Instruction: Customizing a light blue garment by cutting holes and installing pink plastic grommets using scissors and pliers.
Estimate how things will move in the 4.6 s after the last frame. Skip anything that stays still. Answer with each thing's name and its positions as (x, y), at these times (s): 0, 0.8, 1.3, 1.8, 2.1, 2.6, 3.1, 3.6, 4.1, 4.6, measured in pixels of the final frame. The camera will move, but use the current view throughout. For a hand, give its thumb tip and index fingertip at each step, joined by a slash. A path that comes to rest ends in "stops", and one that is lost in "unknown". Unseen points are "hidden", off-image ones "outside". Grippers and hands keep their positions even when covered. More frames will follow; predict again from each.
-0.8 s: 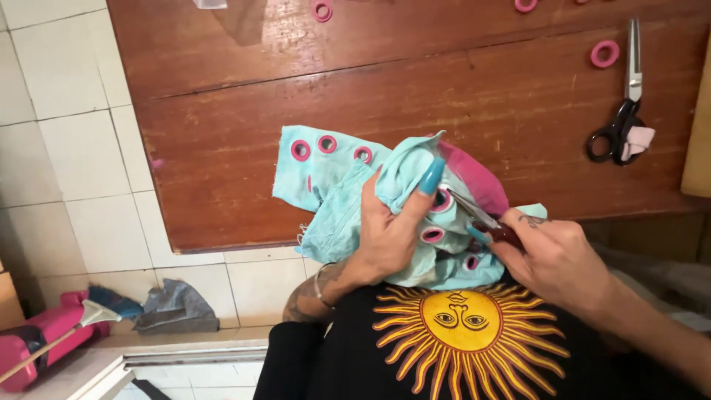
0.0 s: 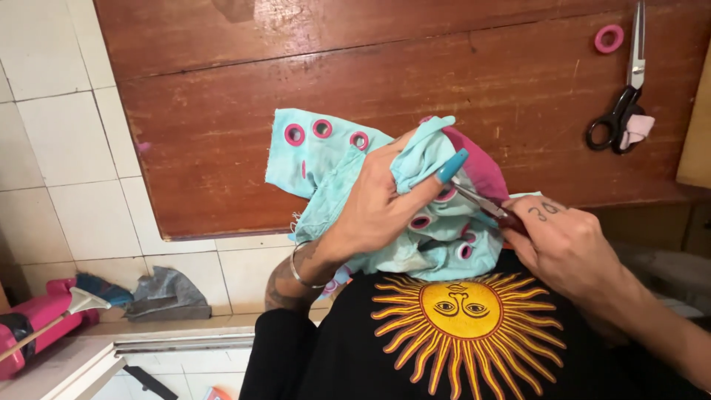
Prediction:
light blue garment with pink grommets: (417, 183) (419, 188) (420, 188) (417, 183) (418, 196) (401, 184) (405, 185) (407, 188) (406, 188) (416, 198)
red-handled needle-nose pliers: (491, 208) (494, 186) (497, 194) (555, 182) (588, 160) (561, 149) (545, 164) (544, 165) (557, 149) (549, 165)
left hand: (447, 169)/(451, 149) (422, 150)/(435, 136) (431, 167)/(438, 146) (418, 154)/(432, 130) (427, 170)/(428, 136) (443, 204)/(407, 151) (445, 202)/(412, 148) (434, 209)/(409, 156) (444, 205)/(412, 155) (431, 202)/(422, 161)
right hand: (502, 231)/(508, 209) (490, 201)/(501, 207) (494, 209)/(507, 202) (557, 207)/(561, 195) (595, 163)/(613, 140) (595, 127)/(607, 120) (586, 145)/(579, 139) (548, 174)/(585, 149) (595, 147)/(599, 124) (594, 129)/(621, 138)

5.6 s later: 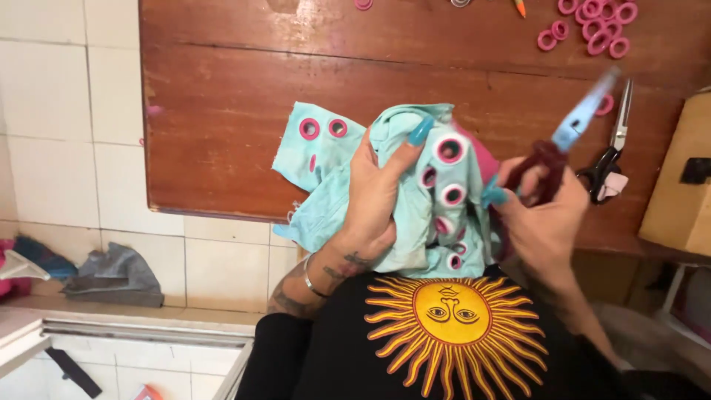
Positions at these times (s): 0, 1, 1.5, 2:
light blue garment with pink grommets: (417, 191) (417, 122) (426, 127) (437, 124)
red-handled needle-nose pliers: (561, 142) (596, 108) (548, 61) (572, 126)
left hand: (418, 141)/(405, 122) (405, 128)/(400, 98) (458, 165)/(441, 124) (451, 108)/(439, 92)
right hand: (506, 172)/(518, 188) (519, 121)/(547, 150) (498, 102)/(524, 117) (509, 147)/(521, 167)

